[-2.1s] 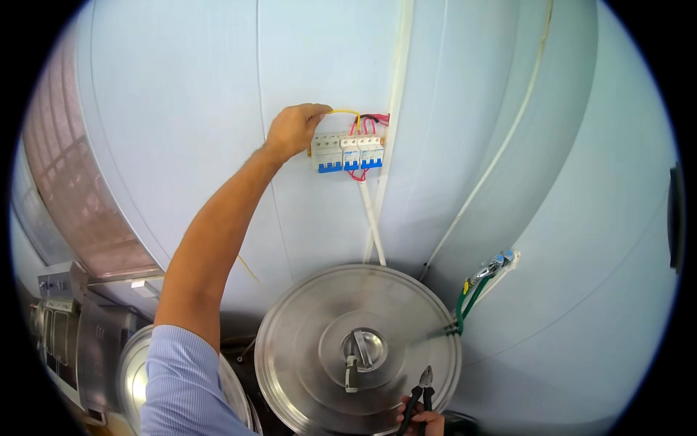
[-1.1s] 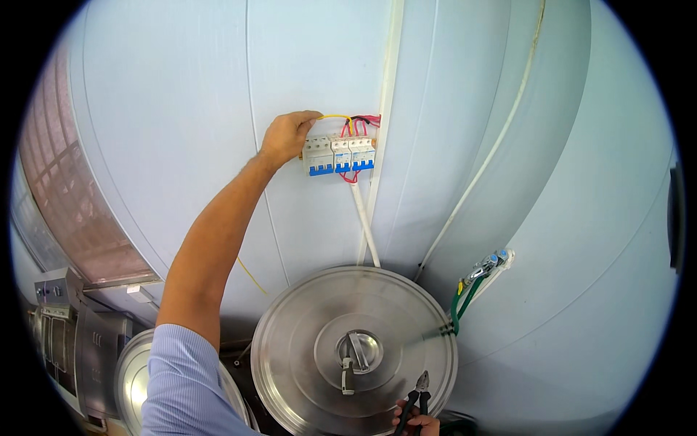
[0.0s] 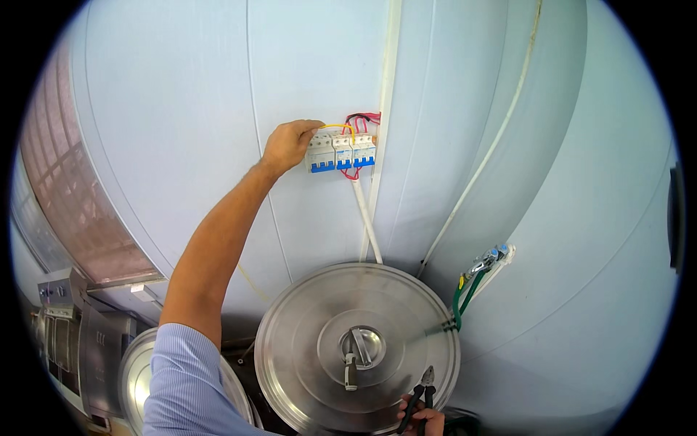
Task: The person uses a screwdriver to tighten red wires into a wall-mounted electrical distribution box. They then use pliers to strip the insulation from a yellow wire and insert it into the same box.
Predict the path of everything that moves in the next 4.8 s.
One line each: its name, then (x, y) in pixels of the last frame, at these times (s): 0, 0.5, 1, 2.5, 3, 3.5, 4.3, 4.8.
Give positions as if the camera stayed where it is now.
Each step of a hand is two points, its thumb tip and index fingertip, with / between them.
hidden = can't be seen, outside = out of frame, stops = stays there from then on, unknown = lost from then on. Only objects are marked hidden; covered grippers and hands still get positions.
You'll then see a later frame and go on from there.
black-handled pliers: (425, 392) (424, 393) (424, 394) (425, 395) (417, 387) (334, 355) (288, 422) (289, 427)
yellow wire: (326, 125) (327, 126) (324, 126) (320, 128) (318, 129) (242, 314) (235, 432) (235, 425)
left hand: (312, 131)/(320, 126) (313, 129)/(319, 125) (313, 129)/(318, 125) (315, 129)/(312, 129) (309, 133)/(306, 135) (236, 320)/(232, 322) outside (230, 434)/(242, 433)
right hand: (416, 414)/(407, 402) (418, 414)/(410, 400) (417, 414)/(409, 400) (420, 416)/(411, 403) (409, 412)/(398, 401) (353, 413)/(315, 375) outside outside

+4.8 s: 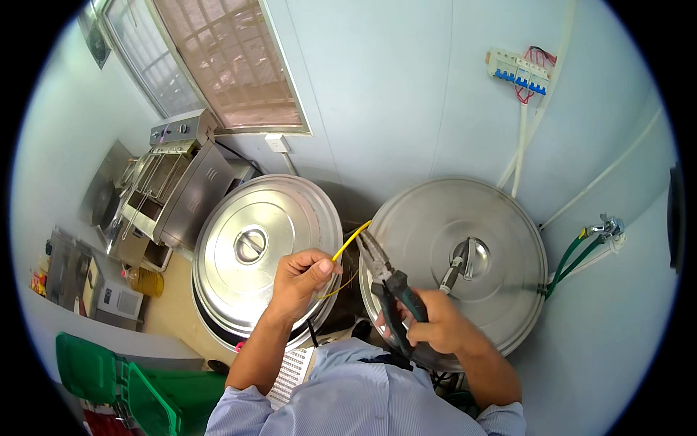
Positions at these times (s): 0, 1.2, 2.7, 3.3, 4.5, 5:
black-handled pliers: (389, 282) (390, 287) (445, 258) (405, 275) (360, 293) (331, 300)
yellow wire: (338, 256) (357, 246) (412, 224) (386, 211) (341, 270) (313, 284)
left hand: (328, 262)/(337, 270) (352, 249)/(361, 266) (410, 226)/(411, 251) (379, 212)/(383, 232) (335, 273)/(342, 288) (309, 286)/(308, 288)
right hand: (409, 332)/(385, 313) (410, 338)/(382, 313) (449, 304)/(451, 256) (414, 332)/(388, 289) (378, 344)/(354, 315) (351, 345)/(340, 297)

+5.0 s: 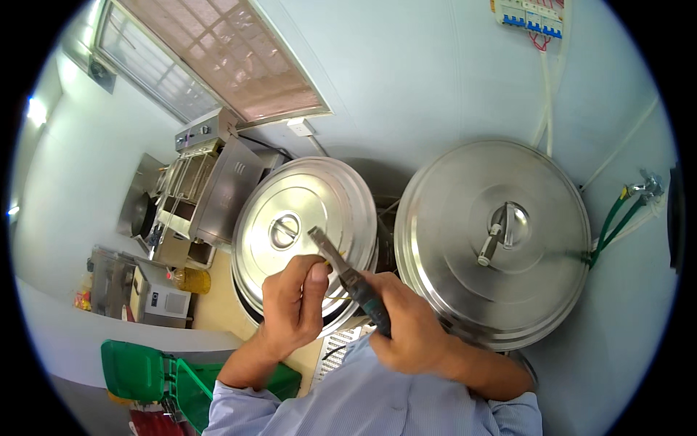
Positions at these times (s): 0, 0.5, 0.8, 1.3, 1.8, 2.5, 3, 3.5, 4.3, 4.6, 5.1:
black-handled pliers: (352, 280) (311, 281) (337, 285) (403, 302) (364, 287) (360, 291) (363, 291) (365, 289) stops
yellow wire: (328, 265) (288, 287) (306, 267) (372, 291) (327, 250) (320, 250) (323, 251) (325, 249) (332, 245) stops
left hand: (322, 267)/(325, 270) (269, 289)/(285, 300) (304, 273)/(308, 272) (364, 297)/(362, 295) (316, 253)/(331, 265) (307, 255)/(325, 264) (311, 256)/(330, 265) (314, 254)/(332, 263) (320, 248)/(337, 258) stops
right hand: (376, 327)/(361, 277) (314, 289)/(297, 248) (352, 328)/(327, 296) (433, 342)/(417, 336) (377, 333)/(355, 292) (374, 328)/(355, 280) (377, 327)/(359, 278) (379, 323)/(363, 275) (382, 320)/(368, 269) (381, 320)/(367, 269) (380, 319)/(364, 275)

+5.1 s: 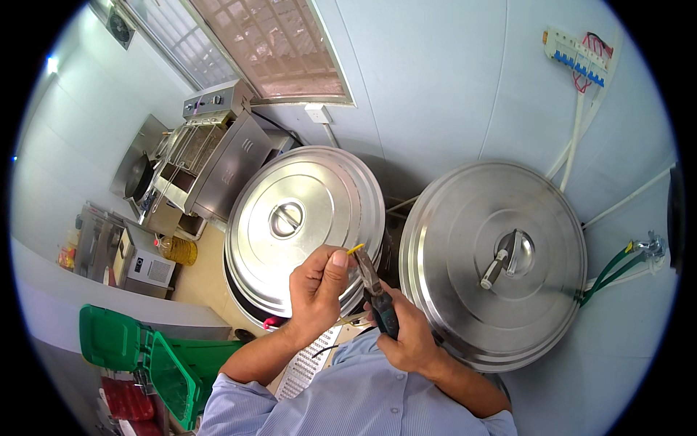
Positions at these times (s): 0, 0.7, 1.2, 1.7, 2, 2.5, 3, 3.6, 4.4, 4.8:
black-handled pliers: (378, 296) (398, 323) (452, 390) outside (568, 328) (448, 331) (476, 273) (463, 264) (480, 260) (473, 303)
yellow wire: (351, 251) (369, 283) (391, 372) (385, 424) (373, 371) (404, 271) (375, 280) (375, 284) (390, 284) (388, 309)
left hand: (340, 253)/(353, 265) (367, 288)/(369, 292) (382, 375)/(382, 367) (371, 419)/(377, 407) (354, 369)/(363, 365) (395, 269)/(400, 271) (366, 285)/(381, 279) (364, 285)/(381, 288) (379, 287)/(391, 292) (380, 309)/(387, 306)
right hand: (385, 331)/(375, 285) (404, 354)/(397, 340) (484, 407)/(466, 395) outside (558, 369)/(556, 349) (453, 365)/(438, 351) (499, 291)/(480, 247) (497, 238)/(477, 204) (510, 248)/(496, 229) (487, 319)/(473, 315)

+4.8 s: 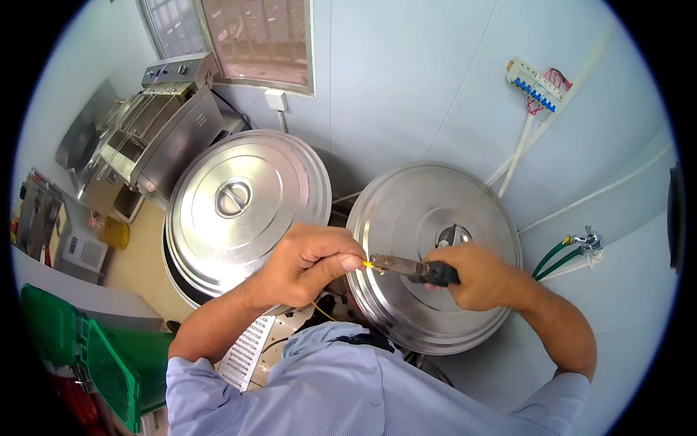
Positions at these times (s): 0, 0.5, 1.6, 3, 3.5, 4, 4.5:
black-handled pliers: (431, 271) (391, 301) (389, 190) (386, 186) (387, 183) stops
yellow wire: (366, 264) (373, 237) (378, 175) (363, 165) (375, 168) (383, 165) (371, 179)
left hand: (361, 262)/(362, 263) (367, 238)/(373, 234) (370, 170)/(381, 174) (353, 165)/(367, 161) (362, 173)/(376, 166) (371, 174)/(380, 161) (367, 180)/(376, 181)
right hand: (445, 285)/(432, 282) (410, 351)/(375, 344) (383, 203)/(424, 169) (381, 201)/(417, 166) (388, 196)/(423, 162) (392, 188)/(424, 155) (400, 190)/(412, 159)

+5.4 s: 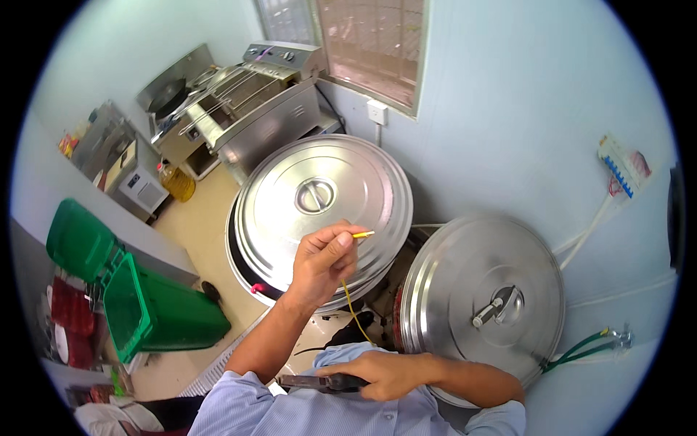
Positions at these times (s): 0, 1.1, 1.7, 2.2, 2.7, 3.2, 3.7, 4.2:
black-handled pliers: (333, 383) (411, 309) (475, 316) (481, 342) (482, 342) (485, 337) (488, 330) (491, 330)
yellow wire: (356, 235) (373, 260) (455, 274) (497, 309) (497, 326) (497, 323) stops
left hand: (348, 236)/(365, 234) (361, 258)/(371, 259) (446, 273)/(450, 273) (493, 310)/(497, 306) (491, 324)/(494, 312) (492, 323)/(490, 306) (490, 316)/(487, 303) (494, 315)/(488, 302)
right hand: (362, 394)/(323, 375) (414, 348)/(397, 329) (466, 348)/(463, 323) (471, 368)/(470, 340) (468, 357)/(484, 317) (471, 350)/(490, 304) (481, 344)/(493, 298) (491, 336)/(497, 311)

